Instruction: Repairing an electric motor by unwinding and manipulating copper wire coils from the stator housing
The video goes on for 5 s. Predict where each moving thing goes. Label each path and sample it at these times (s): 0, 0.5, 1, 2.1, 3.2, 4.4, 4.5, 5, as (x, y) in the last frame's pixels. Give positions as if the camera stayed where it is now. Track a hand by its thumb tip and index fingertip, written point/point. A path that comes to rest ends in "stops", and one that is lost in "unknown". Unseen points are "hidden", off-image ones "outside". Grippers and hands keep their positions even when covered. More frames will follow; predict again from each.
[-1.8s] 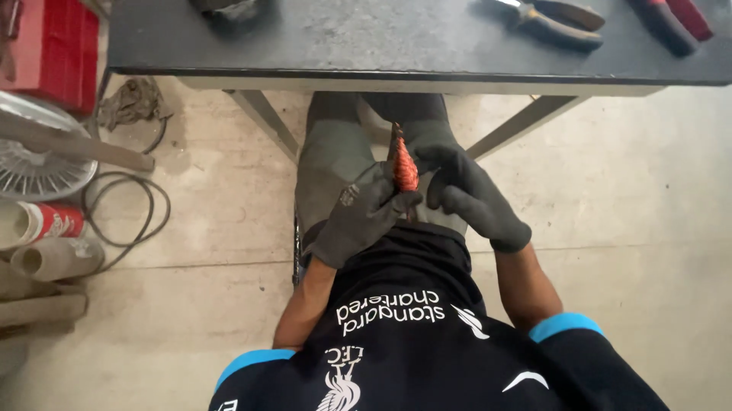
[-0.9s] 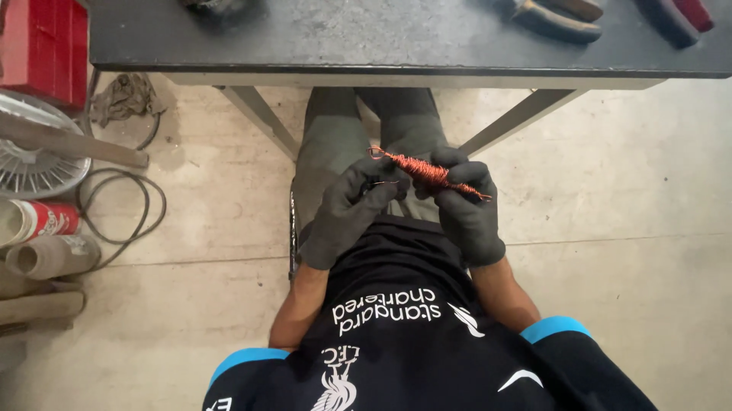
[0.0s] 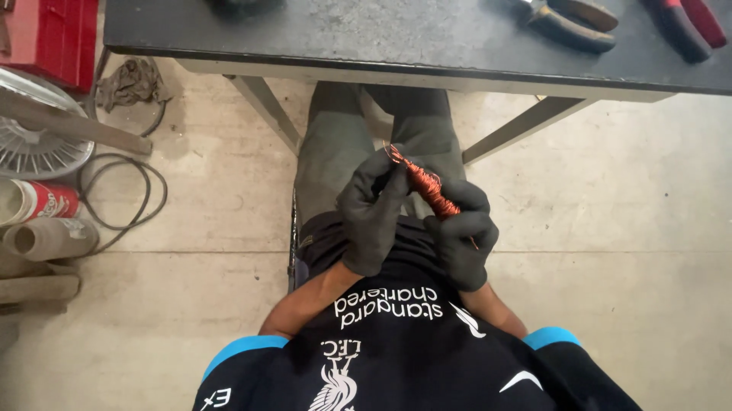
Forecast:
large spindle-shaped copper wire bundle: (431, 192) (419, 202) (425, 194) (423, 204) (413, 200) (397, 209) (404, 209) (408, 199)
left hand: (403, 171)/(398, 159) (393, 172)/(385, 168) (396, 175)/(396, 169) (385, 177)/(377, 175) (385, 188)/(383, 174) (375, 157)/(378, 166) (370, 153)/(374, 164) (386, 177)/(392, 187)
right hand: (420, 223)/(442, 230) (409, 228)/(427, 237) (409, 227)/(422, 235) (419, 228)/(435, 225) (440, 209)/(444, 207) (395, 218)/(378, 202) (403, 204)/(380, 210) (396, 197)/(393, 188)

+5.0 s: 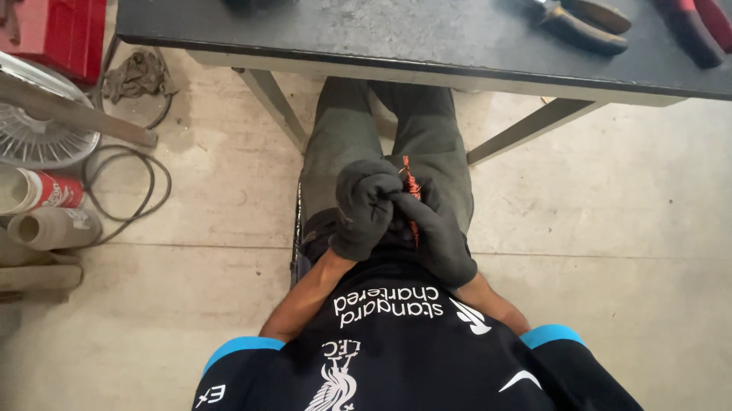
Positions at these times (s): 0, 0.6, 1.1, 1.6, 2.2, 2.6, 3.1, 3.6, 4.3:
large spindle-shaped copper wire bundle: (413, 196) (428, 178) (406, 192) (410, 192) (396, 209) (414, 201) (404, 208) (423, 227) (456, 200)
left hand: (391, 174)/(397, 183) (416, 177)/(411, 178) (383, 184)/(384, 167) (389, 201)/(389, 177) (393, 203)/(389, 211) (392, 201)/(387, 197) (386, 198)/(383, 206) (412, 230)/(410, 233) (432, 234)/(438, 196)
right hand: (401, 193)/(397, 185) (416, 172)/(425, 156) (403, 190)/(397, 186) (403, 201)/(399, 180) (411, 206)/(404, 192) (417, 217)/(408, 199) (426, 210)/(417, 195) (441, 234)/(435, 218) (472, 204)/(472, 208)

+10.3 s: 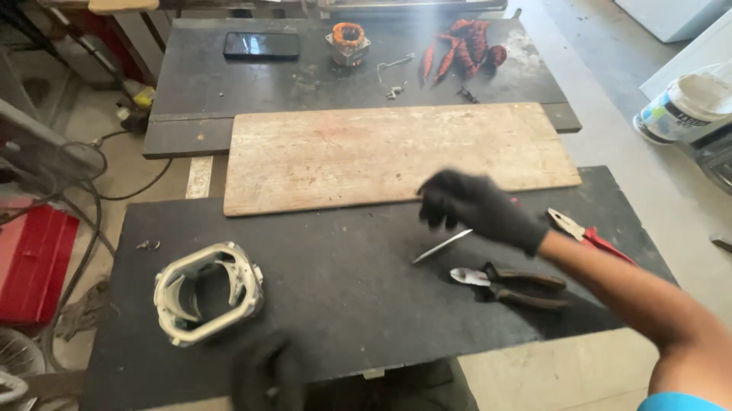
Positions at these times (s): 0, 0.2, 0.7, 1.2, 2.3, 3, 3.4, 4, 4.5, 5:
small copper wire coil: hidden (402, 259) (400, 257) (397, 256) (396, 263) (392, 265) (389, 266) (395, 258) stops
left hand: (309, 403)/(285, 363) (398, 310)/(383, 263) (384, 263)/(386, 253) (381, 266)/(378, 251) (391, 274)/(386, 264) (385, 279)/(376, 276) (377, 254)/(379, 274) (389, 250)/(376, 247) (389, 259)/(386, 245) (388, 260)/(383, 254)
right hand: (431, 188)/(423, 188) (409, 247)/(405, 268) (406, 261)/(399, 268) (401, 266)/(398, 254) (400, 257)/(393, 255) (400, 271)/(395, 260) (401, 278)/(393, 258) (398, 274)/(402, 254) (397, 272)/(396, 259) (399, 267)/(393, 252)

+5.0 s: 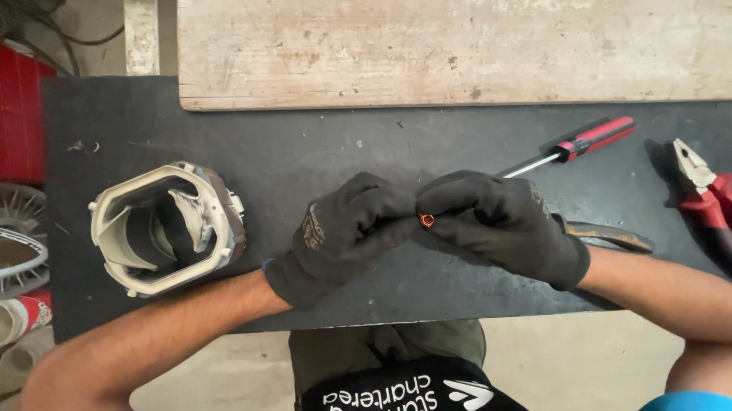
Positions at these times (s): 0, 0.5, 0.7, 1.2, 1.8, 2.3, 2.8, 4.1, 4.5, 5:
small copper wire coil: (427, 220) (432, 216) (428, 221) (422, 220) (432, 209) (430, 207) (430, 202) (449, 157) (449, 189) (419, 210)
left hand: (414, 221)/(408, 213) (410, 225)/(421, 200) (410, 229)/(420, 205) (413, 233)/(422, 207) (388, 214)/(402, 186) (400, 229)/(401, 176) (403, 220)/(408, 194) (378, 192)/(366, 183) (400, 214)/(407, 189) (411, 230)/(403, 189)
right hand: (427, 229)/(423, 205) (428, 234)/(444, 214) (430, 237)/(440, 217) (423, 240)/(446, 228) (440, 222)/(462, 221) (438, 218)/(470, 222) (440, 211)/(445, 197) (501, 150)/(513, 149) (451, 186)/(460, 164) (436, 217)/(431, 206)

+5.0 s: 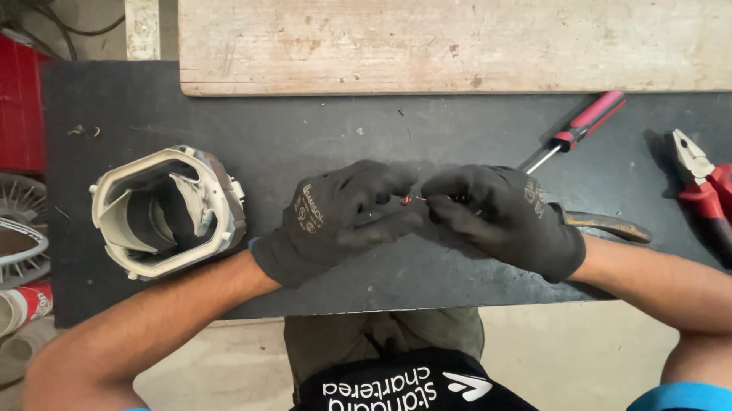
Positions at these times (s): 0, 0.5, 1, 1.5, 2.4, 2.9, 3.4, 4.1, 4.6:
small copper wire coil: (421, 199) (434, 192) (448, 175) (433, 200) (436, 191) (436, 195) (461, 175) (453, 166) (441, 168)
left hand: (413, 218)/(406, 178) (398, 199)/(407, 185) (402, 198)/(398, 157) (404, 205)/(403, 187) (393, 197)/(398, 165) (380, 198)/(390, 172) (373, 198)/(380, 202) (360, 164)/(345, 199) (322, 174)/(321, 194)
right hand: (438, 205)/(433, 195) (451, 193)/(446, 186) (467, 168)/(461, 172) (448, 192)/(450, 211) (456, 189)/(454, 199) (454, 197)/(469, 223) (476, 173)/(473, 193) (454, 171)/(454, 161) (451, 173)/(450, 160)

